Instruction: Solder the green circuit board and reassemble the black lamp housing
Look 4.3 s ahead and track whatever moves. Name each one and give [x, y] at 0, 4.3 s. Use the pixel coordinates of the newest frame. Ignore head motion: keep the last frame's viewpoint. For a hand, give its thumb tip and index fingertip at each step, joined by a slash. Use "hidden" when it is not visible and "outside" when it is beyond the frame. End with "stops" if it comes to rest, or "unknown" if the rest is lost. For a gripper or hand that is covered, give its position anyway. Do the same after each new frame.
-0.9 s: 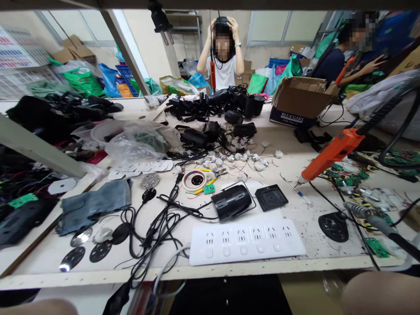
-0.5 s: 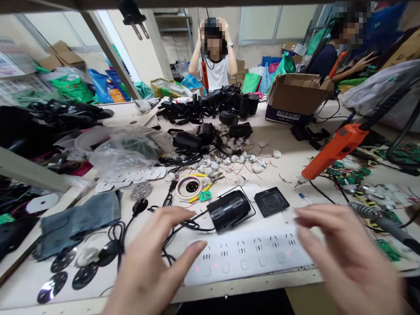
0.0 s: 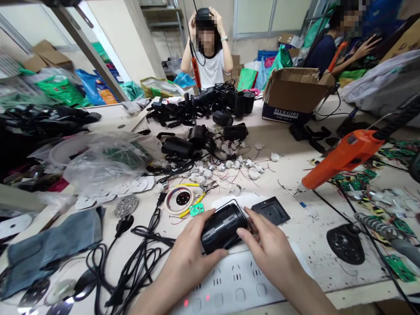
left hand: [220, 247]/[214, 212] [195, 238]/[185, 209]
right hand: [245, 226]/[243, 210] [364, 206]/outside

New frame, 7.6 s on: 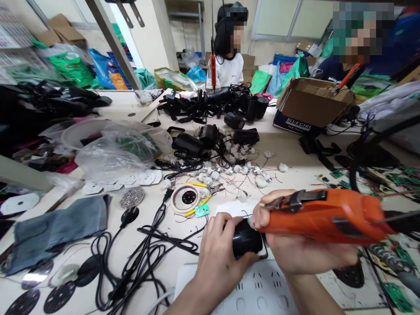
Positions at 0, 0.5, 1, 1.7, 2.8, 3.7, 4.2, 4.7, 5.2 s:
black lamp housing body: [245, 248] [245, 247] [244, 247] [224, 255] [220, 256] [233, 238] [230, 241] [229, 242] [231, 239]
curved black housing cover: [245, 235] [245, 237] [245, 235] [226, 239] [226, 235] [232, 220] stops
orange electric screwdriver: hidden [296, 198] [288, 201] [254, 211] hidden [356, 184] stops
left hand: [248, 252]/[244, 223] [249, 253]/[247, 223] [252, 252]/[247, 219] [226, 262]/[217, 224] [224, 257]/[223, 228] [228, 249]/[216, 218] [223, 250]/[216, 219] [221, 247]/[213, 211] [217, 244]/[215, 217]

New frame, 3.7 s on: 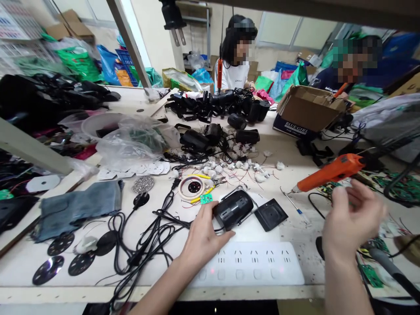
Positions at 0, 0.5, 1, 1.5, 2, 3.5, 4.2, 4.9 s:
black lamp housing body: [235, 218] [233, 220] [232, 221] [233, 219] [231, 220] [231, 221] [232, 222] [233, 209]
curved black housing cover: [233, 207] [231, 209] [231, 208] [230, 208] [231, 208] [242, 203] [246, 204] [274, 176]
left hand: [228, 231]/[219, 205] [224, 231]/[219, 205] [223, 229]/[216, 199] [219, 227]/[218, 204] [218, 225]/[220, 206] [224, 213]/[225, 202] [228, 210]/[230, 215] [228, 208]/[229, 212]

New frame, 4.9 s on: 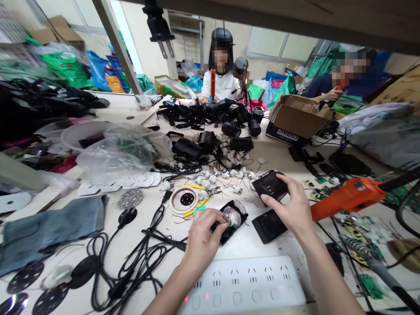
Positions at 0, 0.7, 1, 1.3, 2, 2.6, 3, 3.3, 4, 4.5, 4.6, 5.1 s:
black lamp housing body: [229, 223] [228, 222] [229, 222] [230, 221] [231, 219] [228, 225] [228, 226] [229, 226] [233, 232] stops
curved black housing cover: [270, 186] [274, 193] stops
white motor assembly with black disc: [232, 216] [230, 217] [232, 215] [233, 216] [236, 216] [241, 215] [240, 217] [238, 221] [239, 218] [242, 221] [231, 234] [207, 279]
green circuit board: hidden hidden [217, 227] hidden hidden [220, 230] [220, 230] [221, 230] [221, 230] [223, 234] [222, 235] [221, 239]
left hand: [224, 222]/[225, 227] [222, 228]/[222, 233] [225, 227]/[218, 220] [224, 224]/[219, 219] [227, 234]/[224, 234] [212, 236]/[216, 233] [210, 235]/[214, 241] [210, 235]/[214, 243] [218, 237]/[220, 232] [225, 233]/[224, 237] [220, 226]/[222, 235] [223, 247]/[215, 244]
right hand: [267, 193]/[277, 176] [241, 219]/[240, 225] [242, 225]/[236, 229] [241, 229]/[235, 229] [242, 232]/[236, 233] [250, 227]/[244, 230] [250, 227]/[246, 230] [247, 230]/[243, 233] [250, 226]/[247, 233] [251, 234]/[245, 233] [244, 250]/[235, 249] [223, 303]/[208, 310]

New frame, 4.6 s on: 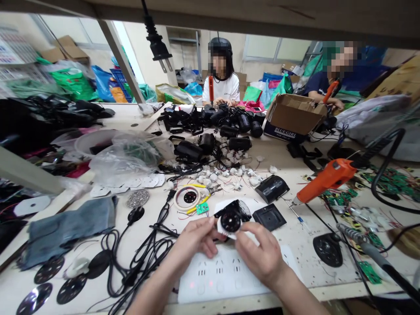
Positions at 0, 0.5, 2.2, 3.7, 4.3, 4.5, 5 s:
white motor assembly with black disc: [230, 224] [209, 265] hidden hidden hidden hidden hidden
gray and black soldering iron: [379, 259] [379, 259] [316, 297] [257, 273] [256, 269] [255, 269] [263, 265]
left hand: [220, 218]/[223, 228] [223, 236]/[217, 236] [215, 233]/[218, 222] [212, 233]/[218, 224] stops
right hand: [241, 237]/[233, 237] [224, 285]/[211, 292] [307, 284]/[299, 272] [243, 258]/[235, 251] [241, 257]/[234, 248] [241, 258]/[234, 248] [253, 260]/[248, 249]

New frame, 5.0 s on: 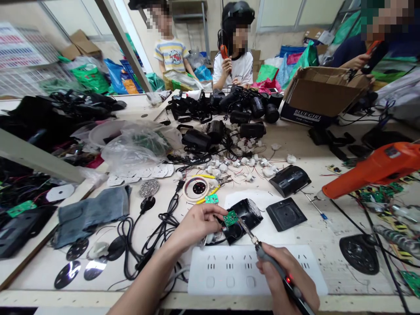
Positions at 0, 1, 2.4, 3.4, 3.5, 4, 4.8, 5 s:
black lamp housing body: [243, 219] [238, 219] [235, 228] stops
gray and black soldering iron: [279, 270] [266, 257] [252, 233] stops
right hand: [267, 261]/[261, 249] [249, 232]/[242, 218] [239, 212]/[234, 207] [241, 210]/[236, 206] [241, 211]/[236, 205] [243, 211]/[236, 206] stops

